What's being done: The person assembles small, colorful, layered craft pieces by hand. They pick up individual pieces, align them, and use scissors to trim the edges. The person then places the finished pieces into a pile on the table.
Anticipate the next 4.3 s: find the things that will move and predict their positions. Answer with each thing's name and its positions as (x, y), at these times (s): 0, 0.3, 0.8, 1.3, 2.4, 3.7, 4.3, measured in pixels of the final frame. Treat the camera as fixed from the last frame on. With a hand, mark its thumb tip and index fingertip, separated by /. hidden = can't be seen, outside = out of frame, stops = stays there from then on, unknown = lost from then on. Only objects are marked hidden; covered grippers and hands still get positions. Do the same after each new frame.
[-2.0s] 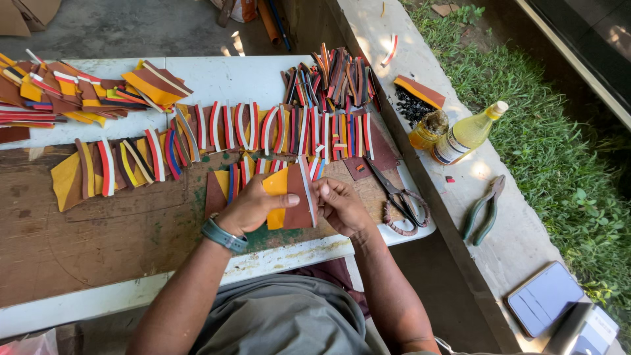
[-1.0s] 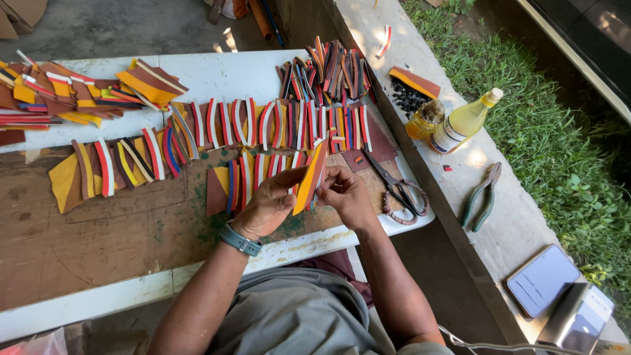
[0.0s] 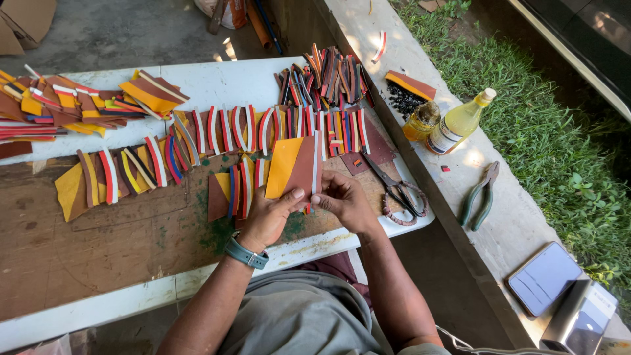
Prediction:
yellow and brown leather piece: (292, 168) (290, 165) (300, 183) (298, 191) (289, 181) (294, 174) (293, 173)
gray and brown strip: (317, 166) (327, 178) (328, 184) (321, 190) (344, 177) (320, 172) (317, 171)
left hand: (298, 192)/(300, 179) (287, 183)/(292, 170) (278, 189)/(293, 178) (306, 199)/(296, 201) (292, 189)/(296, 180) (297, 187)/(306, 165) (295, 187)/(304, 162)
right hand: (316, 199)/(312, 181) (332, 201)/(323, 184) (327, 192)/(324, 183) (321, 195)/(317, 192) (339, 183)/(333, 166) (323, 196)/(317, 170) (320, 198)/(314, 174)

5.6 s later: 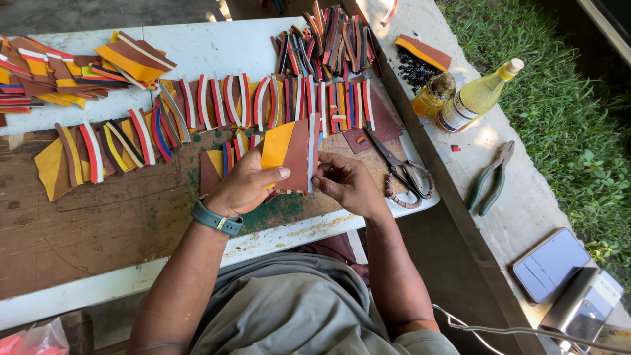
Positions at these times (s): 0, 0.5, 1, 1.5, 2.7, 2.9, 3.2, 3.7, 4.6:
yellow and brown leather piece: (286, 155) (283, 155) (291, 144) (290, 146) (290, 148) (289, 148) (290, 148) (287, 162) (293, 167)
gray and brown strip: (314, 152) (319, 154) (317, 140) (317, 142) (316, 145) (315, 144) (315, 145) (312, 157) (320, 166)
left hand: (287, 172)/(297, 145) (275, 183)/(294, 149) (300, 176)/(306, 159) (299, 177)/(302, 160) (302, 180)/(295, 153) (300, 180)/(294, 155) (301, 178)/(295, 155) (296, 179)/(296, 168) (305, 174)/(302, 160)
right hand: (316, 181)/(312, 157) (316, 178)/(312, 156) (326, 181)/(326, 151) (317, 188)/(320, 156) (312, 185)/(319, 154) (312, 182)/(320, 154) (314, 182)/(321, 155) (311, 191)/(315, 161) (322, 175)/(323, 164)

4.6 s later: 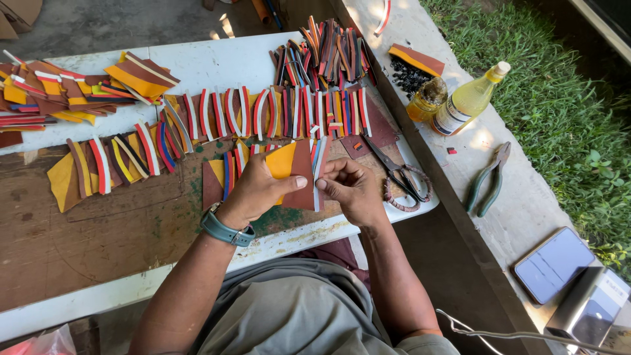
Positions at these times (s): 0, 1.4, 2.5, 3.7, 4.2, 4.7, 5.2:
yellow and brown leather piece: (293, 175) (289, 192) (290, 203) (295, 205) (291, 200) (300, 187) (304, 188)
gray and brown strip: (319, 173) (310, 192) (308, 199) (310, 200) (308, 193) (323, 186) (323, 189)
right hand: (321, 182)/(323, 171) (312, 182)/(314, 173) (306, 186)/(314, 185) (316, 178)/(319, 173) (310, 194)/(315, 190) (322, 182)/(322, 182) (322, 177)/(326, 185)

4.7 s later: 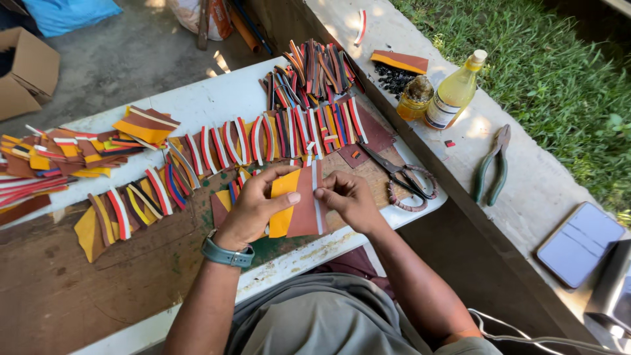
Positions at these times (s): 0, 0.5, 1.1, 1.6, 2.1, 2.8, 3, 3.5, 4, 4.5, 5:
yellow and brown leather piece: (297, 202) (302, 202) (299, 179) (348, 191) (346, 192) (346, 188) (344, 185) (347, 190) (346, 188) (346, 188) (341, 196)
gray and brown strip: (318, 198) (319, 200) (314, 172) (355, 191) (354, 189) (353, 184) (351, 182) (354, 190) (354, 187) (354, 187) (353, 198)
left hand: (298, 197)/(299, 175) (307, 196)/(304, 186) (309, 200)/(308, 190) (343, 206)/(346, 185) (341, 207)/(342, 186) (342, 204)/(344, 186) (341, 205)/(343, 187) (340, 205)/(343, 185) (341, 204)/(344, 185) (341, 202)/(344, 183) (334, 196)/(339, 188)
right hand: (318, 194)/(319, 194) (318, 189)/(323, 196) (319, 201)/(323, 197) (366, 197)/(364, 194) (356, 203)/(356, 200) (357, 204)/(352, 200) (357, 206)/(349, 199) (357, 224)/(356, 214) (356, 228)/(353, 205) (349, 235)/(352, 219) (355, 212)/(366, 196)

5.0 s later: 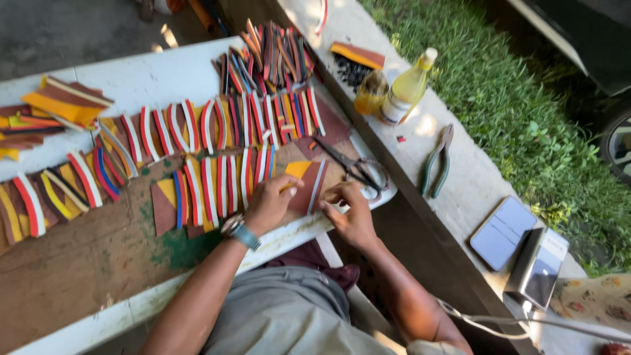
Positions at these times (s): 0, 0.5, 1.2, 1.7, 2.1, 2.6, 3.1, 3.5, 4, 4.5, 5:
yellow and brown leather piece: (306, 184) (263, 174) (215, 142) (208, 123) (212, 119) (208, 121) (209, 122) (206, 123) (208, 124) (210, 130) (247, 155)
gray and brown strip: (318, 186) (265, 194) (217, 170) (212, 154) (217, 150) (213, 153) (214, 154) (211, 155) (213, 155) (213, 160) (244, 180)
black scissors with wrapped handles: (350, 166) (350, 166) (349, 174) (307, 194) (278, 199) (273, 196) (274, 193) (273, 192) (276, 190) (291, 182) (311, 161)
left hand: (299, 185)/(304, 176) (279, 177)/(278, 160) (247, 167)/(235, 142) (241, 148)/(228, 123) (251, 141)/(248, 126) (245, 141)/(245, 132) (245, 141)/(245, 130) (243, 142)/(242, 129) (245, 143)/(242, 129) (246, 149)/(242, 135) (253, 171)/(255, 169)
right hand: (320, 201)/(331, 185) (299, 178)/(304, 173) (358, 200)/(363, 181) (285, 209)/(296, 214) (261, 203)/(268, 199) (256, 199)/(267, 199) (259, 197)/(264, 199) (261, 199)/(268, 200) (265, 199)/(274, 203) (270, 189)/(278, 206) (280, 179)/(291, 183)

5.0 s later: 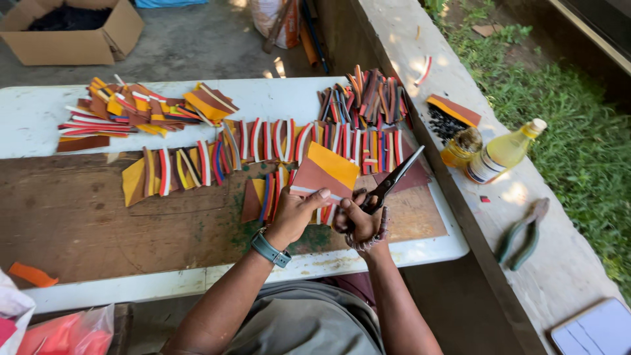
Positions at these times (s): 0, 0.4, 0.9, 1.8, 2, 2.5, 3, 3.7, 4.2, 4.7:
yellow and brown leather piece: (325, 174) (201, 94) (157, 80) (213, 103) (215, 97) (205, 101) stops
gray and brown strip: (317, 194) (202, 108) (155, 96) hidden hidden (201, 107) stops
black scissors with wrapped handles: (380, 191) (431, 203) (423, 208) (420, 205) stops
yellow and brown leather piece: (253, 198) (253, 198) (253, 198) (253, 198) (253, 198) (253, 198) (253, 195) (233, 172) (295, 241) (305, 209)
blue and red strip: (268, 196) (268, 196) (268, 196) (268, 196) (268, 196) (268, 196) (263, 199) (266, 209) (268, 218) (328, 210)
left hand: (327, 188)/(328, 187) (209, 102)/(201, 97) (160, 93)/(144, 82) (229, 129)/(209, 99) (230, 118)/(199, 96) (224, 115)/(209, 100) (269, 226)/(263, 202) (224, 183)/(221, 181) (276, 227)/(287, 219) (310, 212)/(312, 199)
right hand: (346, 202)/(355, 208) (423, 220)/(434, 207) (424, 229)/(437, 212) (422, 226)/(433, 212) (421, 224)/(434, 211) (425, 220)/(439, 211) (327, 228)/(324, 212) (280, 236)/(275, 220) (313, 214)/(294, 227) (326, 215)/(325, 207)

